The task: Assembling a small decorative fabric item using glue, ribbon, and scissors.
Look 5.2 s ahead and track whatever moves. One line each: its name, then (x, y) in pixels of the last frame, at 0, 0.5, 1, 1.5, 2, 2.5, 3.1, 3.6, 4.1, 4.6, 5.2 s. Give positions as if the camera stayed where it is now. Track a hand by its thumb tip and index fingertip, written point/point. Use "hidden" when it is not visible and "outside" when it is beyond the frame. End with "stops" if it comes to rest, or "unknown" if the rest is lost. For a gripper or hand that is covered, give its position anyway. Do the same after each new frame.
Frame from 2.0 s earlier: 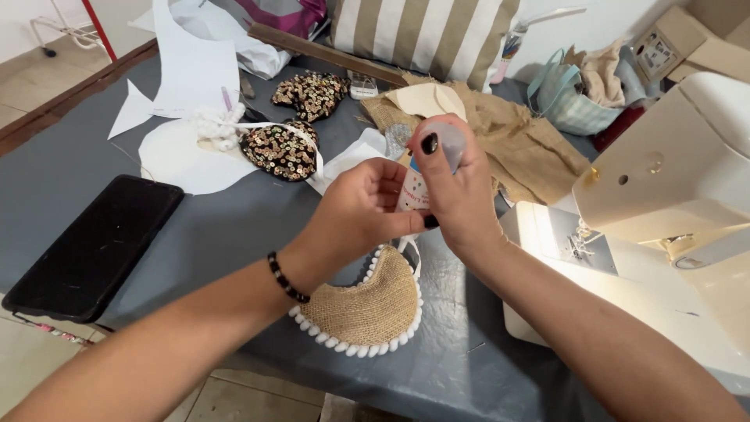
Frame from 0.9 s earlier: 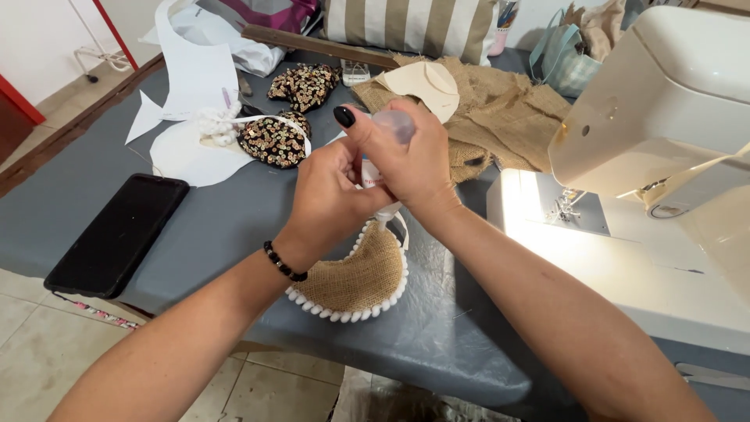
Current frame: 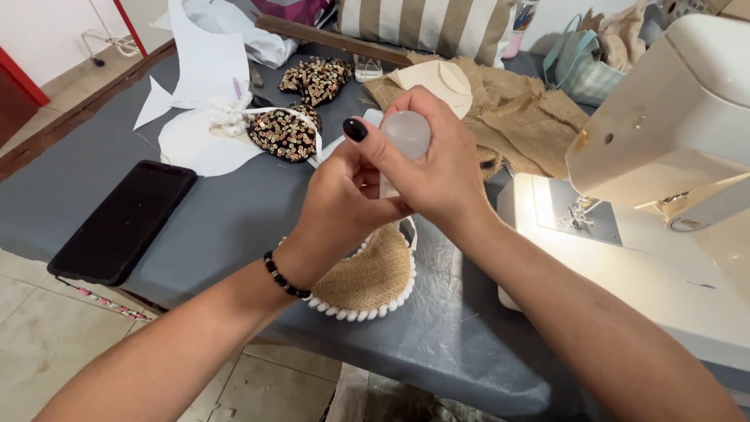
clear glue bottle: (401, 152) (405, 161) (403, 157) (407, 159) (418, 164) (396, 166) (411, 176) (430, 147) (482, 156) (476, 182) (488, 175)
white ribbon: (318, 143) (318, 143) (318, 143) (318, 143) (318, 143) (318, 143) (318, 143) (318, 143) (341, 157) (339, 67) (316, 102)
burlap crescent with white pom-pom trim: (361, 282) (361, 282) (361, 282) (361, 282) (361, 282) (352, 276) (343, 296) (332, 306) stops
left hand: (422, 199)/(388, 170) (411, 197)/(381, 182) (408, 184)/(383, 179) (408, 185)/(382, 178) (390, 279)/(365, 231) (371, 316)/(375, 275) (351, 344)/(362, 296) (291, 201)/(312, 189) (345, 146)/(341, 152) (330, 58)/(319, 89) (311, 92)/(308, 129)
right hand: (357, 126)/(384, 127) (364, 113)/(390, 140) (366, 105)/(387, 132) (372, 108)/(390, 132) (399, 109)/(404, 140) (382, 114)/(392, 145) (414, 127)/(419, 141) (401, 210)/(394, 217) (446, 191)/(439, 190) (453, 208)/(456, 204) (456, 207)/(451, 204)

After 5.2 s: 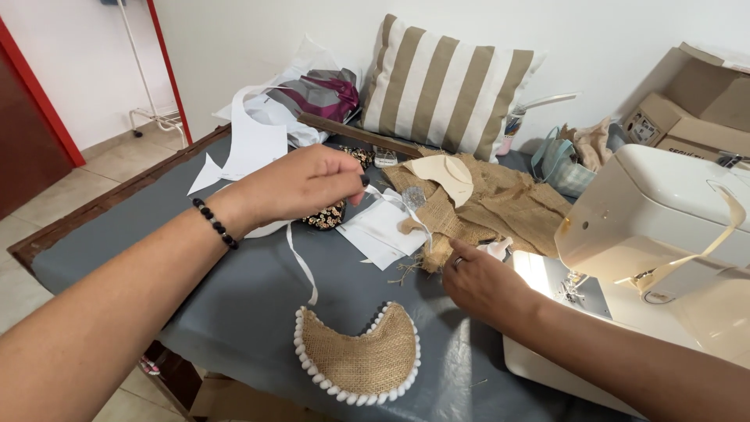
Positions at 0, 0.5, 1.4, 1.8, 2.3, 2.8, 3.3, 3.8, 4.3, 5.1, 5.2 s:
clear glue bottle: (492, 253) (477, 340) stops
white ribbon: (367, 189) (384, 237) (264, 207) (329, 190) (340, 232) (334, 239) (375, 284) (370, 291) (375, 303) (345, 322) (340, 313)
left hand: (362, 181)/(355, 208) (369, 226)/(373, 229) (256, 207)/(258, 231) (330, 167)/(344, 164) (290, 123)/(305, 117) (345, 238)/(357, 240) (364, 306)/(379, 277) (368, 292)/(377, 313) (374, 305)/(378, 318) (379, 294)/(383, 308) (381, 277)/(388, 292)
right hand: (464, 281)/(459, 278) (392, 219)/(378, 251) (464, 250)/(476, 259) (331, 273)/(326, 228) (398, 267)/(378, 269) (411, 255)/(396, 266) (405, 273)/(395, 267) (409, 295)/(399, 272) (400, 291)/(403, 305) (402, 304)/(398, 308) (395, 337)/(383, 320)

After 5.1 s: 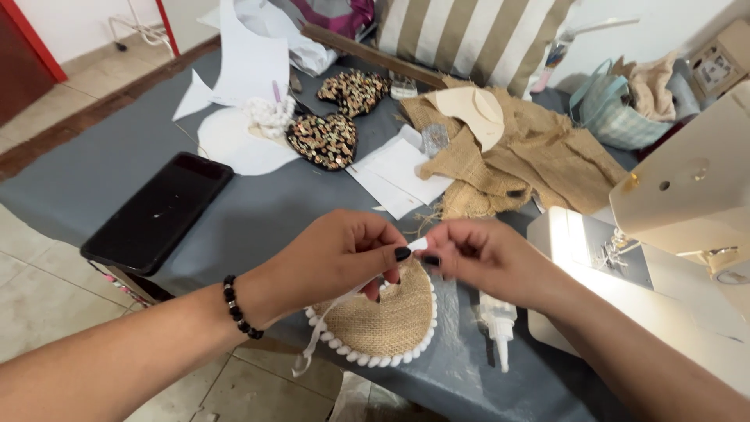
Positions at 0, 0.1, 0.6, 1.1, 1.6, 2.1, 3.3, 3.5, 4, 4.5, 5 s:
white ribbon: (363, 285) (362, 278) (415, 333) outside outside outside outside outside outside outside (418, 372)
left hand: (400, 252)/(404, 267) (406, 234)/(413, 251) (435, 217)/(443, 233) (248, 412)/(267, 411) outside outside outside outside outside outside (408, 277)/(406, 281)
right hand: (424, 262)/(419, 265) (416, 300)/(403, 280) (429, 372)/(408, 394) outside outside outside outside outside outside outside (563, 380)/(535, 370)

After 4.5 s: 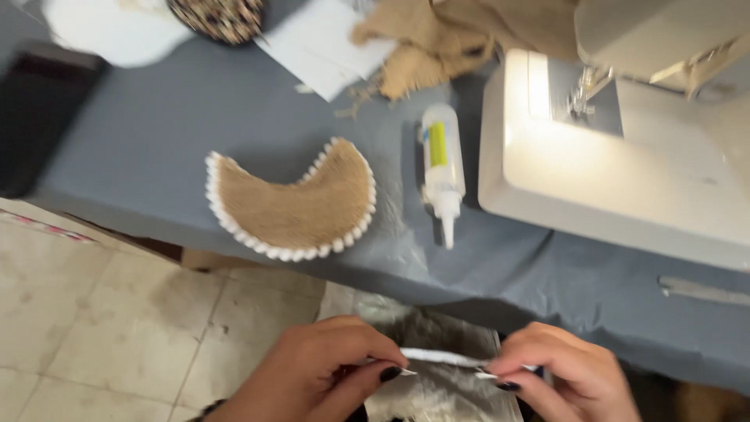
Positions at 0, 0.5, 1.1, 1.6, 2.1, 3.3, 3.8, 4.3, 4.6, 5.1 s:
white ribbon: (445, 358) (327, 264) (316, 238) (307, 215) (305, 217) (307, 221) (307, 220) (305, 216) (318, 227) (293, 234)
left hand: (387, 363)/(404, 363) (311, 157)/(316, 165) (338, 148)/(326, 126) (350, 147)/(335, 120) (350, 152)/(339, 125) (345, 150)/(342, 126) (340, 147)/(340, 125) (341, 145)/(340, 124) (345, 138)/(346, 122) (354, 130)/(356, 136)
right hand: (506, 373)/(496, 371) (488, 247)/(460, 242) (420, 214)/(407, 202) (379, 199)/(371, 198) (383, 172)/(372, 168) (362, 145)/(351, 152) (368, 150)/(355, 154) (418, 169)/(409, 172) (448, 236)/(428, 230) (383, 145)/(390, 132)

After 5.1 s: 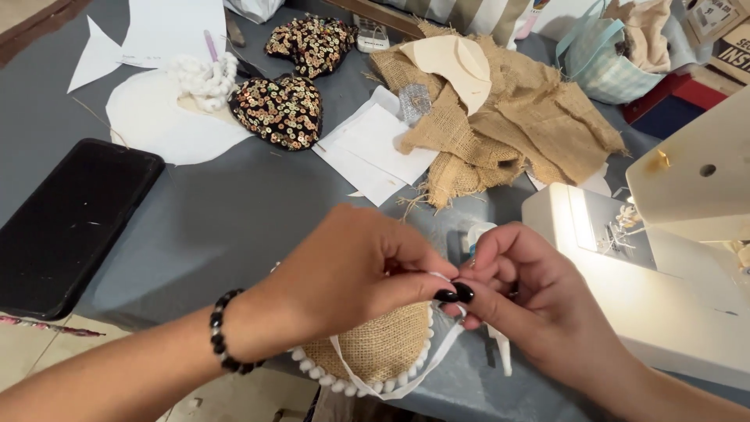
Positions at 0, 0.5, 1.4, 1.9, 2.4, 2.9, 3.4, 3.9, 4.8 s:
clear glue bottle: (486, 287) (486, 287) (468, 194) (452, 200) (445, 198) (439, 202) (449, 202) (455, 215) (480, 228)
white ribbon: (381, 395) (354, 406) (379, 411) (378, 411) (377, 411) (376, 410) (362, 416) (356, 421) (350, 420)
left hand: (450, 290)/(450, 294) (378, 314)/(371, 318) (379, 332)/(369, 338) (391, 330)/(375, 338) (392, 335)/(377, 336) (387, 335)/(377, 337) (358, 313)/(362, 321) (373, 312)/(363, 317) (371, 312)/(360, 318)
right hand: (466, 294)/(471, 278) (458, 288)/(486, 222) (453, 167)/(450, 166) (419, 177)/(429, 189) (409, 175)/(423, 189) (395, 191)/(414, 205) (410, 188)/(424, 197) (412, 203)/(419, 212) (428, 239)/(434, 211)

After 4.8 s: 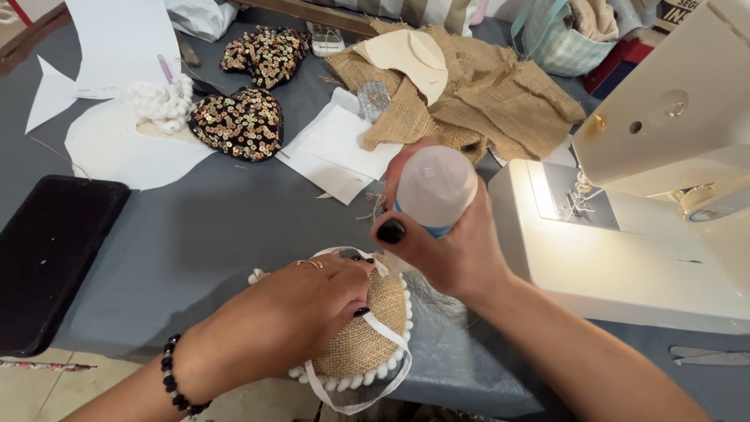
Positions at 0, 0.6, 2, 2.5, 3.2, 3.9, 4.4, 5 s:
clear glue bottle: (430, 207) (436, 226) (445, 202) stops
white ribbon: (342, 409) (315, 389) (279, 270) (274, 268) (284, 258) (281, 264) stops
left hand: (353, 305)/(343, 311) (348, 296)/(366, 306) (356, 301)/(382, 289) (355, 306)/(355, 334) (353, 303)/(371, 328) (354, 305)/(370, 322) (398, 321)/(372, 309) (402, 332)/(372, 310)
right hand: (377, 223)/(388, 197) (382, 193)/(406, 168) (393, 268)/(387, 276) (432, 266)/(415, 250) (426, 280)/(395, 266) (423, 281)/(389, 273) (424, 274)/(396, 265) (429, 277)/(402, 267)

